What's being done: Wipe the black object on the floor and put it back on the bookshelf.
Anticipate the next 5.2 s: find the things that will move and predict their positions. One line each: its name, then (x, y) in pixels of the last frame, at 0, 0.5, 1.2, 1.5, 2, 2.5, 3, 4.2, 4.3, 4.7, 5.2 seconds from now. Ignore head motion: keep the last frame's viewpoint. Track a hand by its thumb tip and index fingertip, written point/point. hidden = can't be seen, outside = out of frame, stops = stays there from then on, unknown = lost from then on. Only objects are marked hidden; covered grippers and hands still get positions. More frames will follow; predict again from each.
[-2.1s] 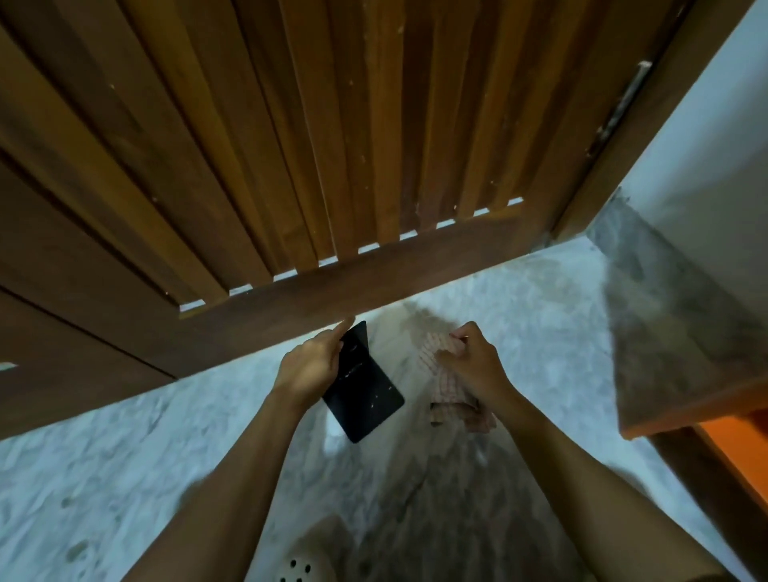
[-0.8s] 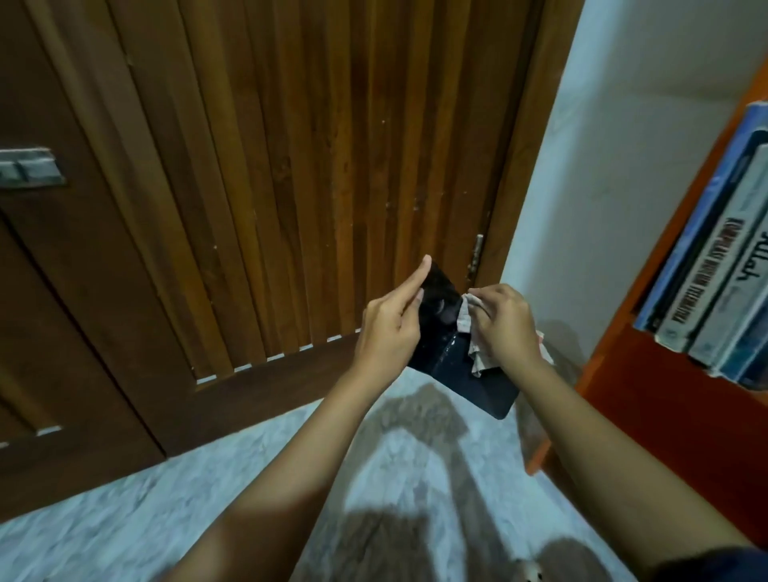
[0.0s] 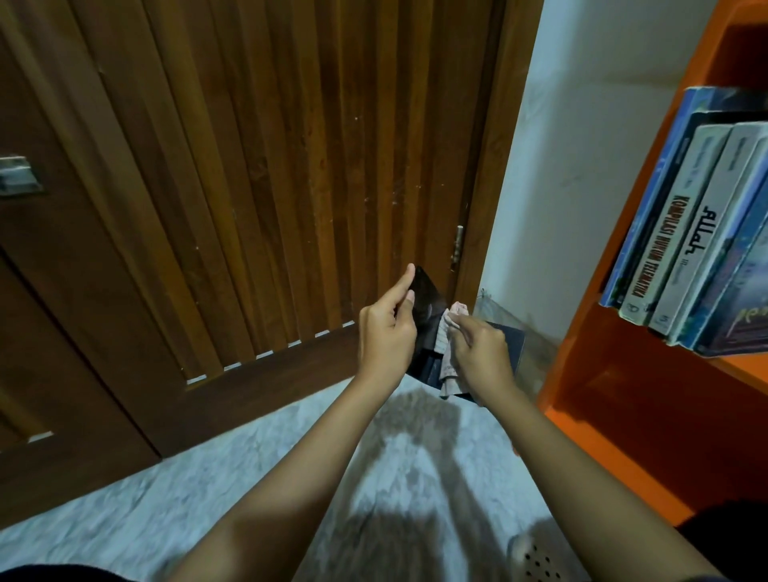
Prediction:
black metal L-shaped bookend: (432, 336) (434, 333) (407, 347) (421, 341) (417, 331) (422, 320) (427, 318) (449, 303) (447, 304) (420, 302) (429, 318)
pale pink checked rag: (450, 350) (428, 382) (462, 344) (462, 346) (429, 408) (441, 328) (446, 328) (440, 343) (434, 350) (419, 394) (419, 332)
left hand: (408, 296)/(408, 264) (393, 296)/(391, 270) (367, 307)/(365, 278) (386, 296)/(385, 271) (373, 300)/(365, 274) (393, 295)/(387, 267) (400, 296)/(394, 267) (409, 294)/(402, 264) (405, 296)/(397, 268) (359, 284)/(346, 260) (375, 291)/(365, 267)
right hand: (454, 328)/(450, 315) (432, 356)/(421, 350) (465, 312)/(455, 305) (470, 326)/(459, 318) (434, 389)/(420, 381) (456, 302)/(449, 291) (460, 294)/(460, 283) (451, 305)/(451, 301) (445, 316)/(445, 310) (426, 356)/(421, 345) (441, 305)/(439, 293)

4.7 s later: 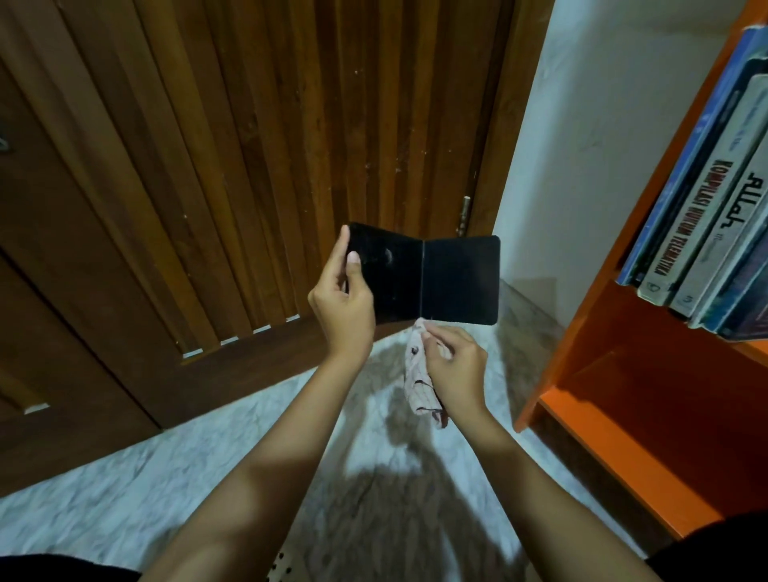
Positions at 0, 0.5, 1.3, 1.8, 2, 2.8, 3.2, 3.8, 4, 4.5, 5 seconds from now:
black metal L-shaped bookend: (422, 278) (432, 296) (473, 324) (457, 315) (449, 316) (418, 331) (426, 339) (427, 355) (426, 336) (429, 345) (448, 306)
pale pink checked rag: (420, 374) (421, 310) (410, 293) (390, 305) (419, 305) (444, 319) (431, 315) (448, 275) (453, 297) (440, 316) (454, 294)
left hand: (357, 258)/(343, 231) (374, 266)/(363, 239) (399, 258)/(401, 231) (375, 250)/(382, 227) (381, 244)/(390, 224) (380, 277)/(373, 246) (398, 286)/(386, 242) (409, 289)/(407, 251) (407, 287)/(404, 248) (402, 274)/(405, 235) (405, 272)/(398, 233)
right hand: (428, 335)/(423, 324) (446, 282)/(444, 269) (414, 266)/(432, 232) (387, 289)/(396, 242) (424, 280)/(442, 247) (446, 278)/(454, 261) (461, 279)/(468, 258) (468, 226)/(456, 216) (484, 248)/(468, 240) (453, 264)/(435, 264) (475, 253)/(467, 246)

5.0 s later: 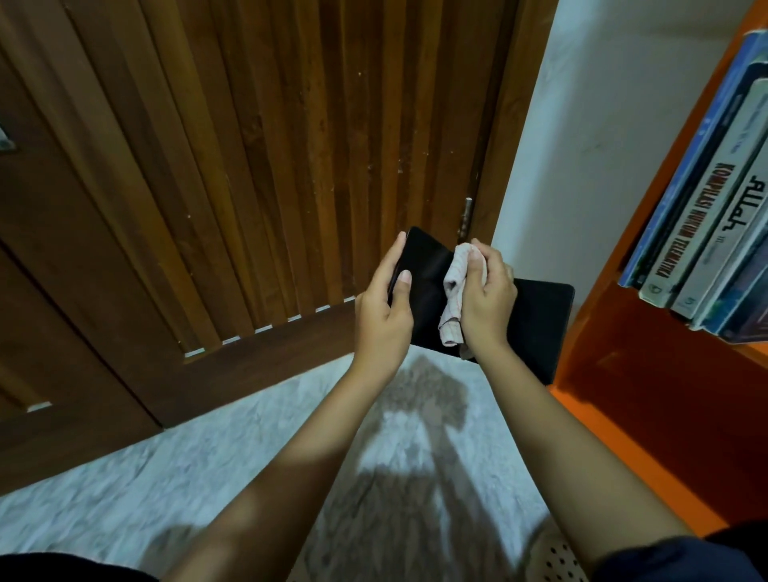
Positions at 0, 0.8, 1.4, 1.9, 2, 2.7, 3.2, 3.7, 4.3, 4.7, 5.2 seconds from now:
black metal L-shaped bookend: (450, 306) (454, 285) (459, 266) (444, 275) (439, 280) (414, 292) (426, 307) (448, 325) (418, 310) (411, 311) (414, 296)
pale pink checked rag: (456, 294) (438, 293) (446, 252) (431, 310) (428, 321) (392, 343) (393, 340) (407, 335) (469, 316) (439, 276) (441, 277)
left hand: (407, 272)/(401, 234) (396, 274)/(380, 237) (391, 259)/(370, 220) (383, 275)/(364, 243) (379, 279)/(361, 248) (351, 295)/(330, 264) (365, 289)/(352, 259) (393, 271)/(384, 249) (391, 290)/(385, 252) (395, 294)/(391, 258) (402, 288)/(396, 249)
right hand: (477, 254)/(469, 247) (446, 285)/(450, 261) (463, 241)/(467, 216) (446, 304)/(445, 281) (442, 316)/(440, 293) (402, 337)/(396, 307) (389, 345)/(389, 303) (407, 323)/(412, 291) (472, 289)/(470, 273) (444, 248)/(448, 220) (448, 255)/(444, 236)

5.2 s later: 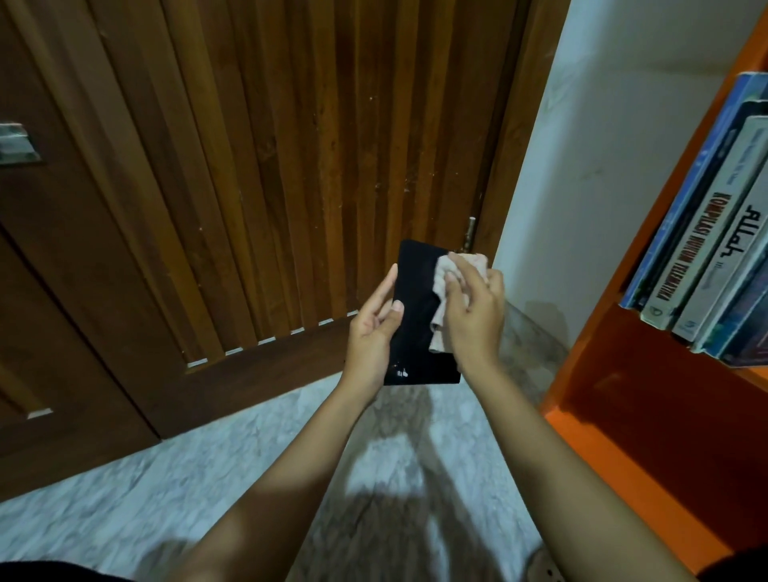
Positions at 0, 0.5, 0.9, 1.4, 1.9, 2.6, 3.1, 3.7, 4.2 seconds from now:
black metal L-shaped bookend: (420, 312) (434, 287) (415, 294) (412, 296) (406, 296) (404, 289) (403, 297) (404, 314) (413, 358)
pale pink checked rag: (446, 294) (428, 313) (428, 350) (452, 363) (451, 350) (422, 340) (401, 351) (460, 357) (456, 353)
left hand: (408, 303)/(403, 265) (408, 297)/(402, 260) (390, 288)/(380, 256) (388, 290)/(377, 262) (392, 310)/(373, 269) (396, 316)/(384, 272) (376, 315)/(367, 274) (376, 302)/(365, 275) (387, 311)/(396, 295)
right hand: (453, 273)/(450, 255) (426, 319)/(417, 297) (427, 356)/(417, 334) (459, 330)/(460, 315) (455, 325)/(448, 310) (415, 335)/(415, 315) (399, 374)/(384, 363) (461, 345)/(466, 324) (463, 327)/(463, 307)

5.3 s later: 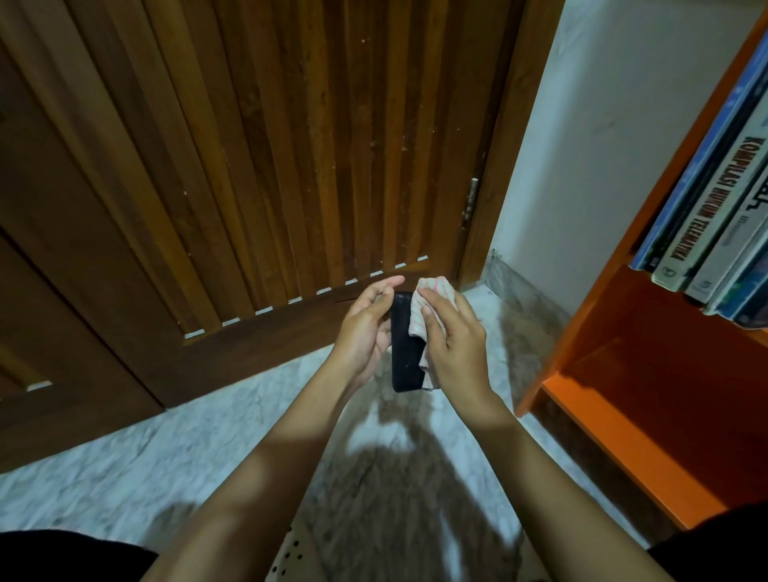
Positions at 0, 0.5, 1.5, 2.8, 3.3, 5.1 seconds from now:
black metal L-shaped bookend: (410, 340) (421, 320) (466, 317) (424, 371) (492, 362) outside
pale pink checked rag: (428, 318) (396, 329) (428, 313) (445, 440) (453, 460) (453, 460)
left hand: (392, 290)/(408, 280) (371, 292)/(391, 277) (397, 299)/(417, 291) (395, 338)/(406, 341) (462, 331)/(491, 317) outside/(732, 136)
right hand: (430, 309)/(420, 290) (403, 332)/(379, 320) (431, 314)/(418, 293) (466, 405)/(461, 409) (522, 298)/(510, 307) outside

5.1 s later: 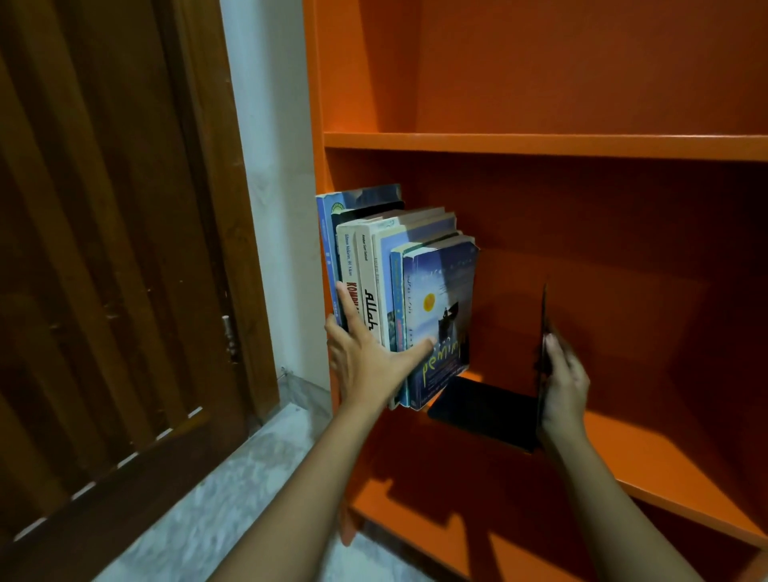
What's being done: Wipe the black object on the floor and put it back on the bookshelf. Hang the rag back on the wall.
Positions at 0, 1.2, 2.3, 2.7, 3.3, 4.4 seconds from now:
black metal L-shaped bookend: (528, 396) (462, 352) (432, 329) (433, 334) hidden hidden
pale pink checked rag: outside outside outside outside outside (88, 340)
left hand: (435, 338)/(337, 282) (438, 334)/(338, 275) (408, 328)/(346, 282) (378, 389)/(347, 340) outside (57, 337)/(67, 347)
right hand: (543, 342)/(536, 334) (481, 328)/(471, 320) (442, 332)/(452, 321) (410, 416)/(416, 393) outside (115, 348)/(137, 338)

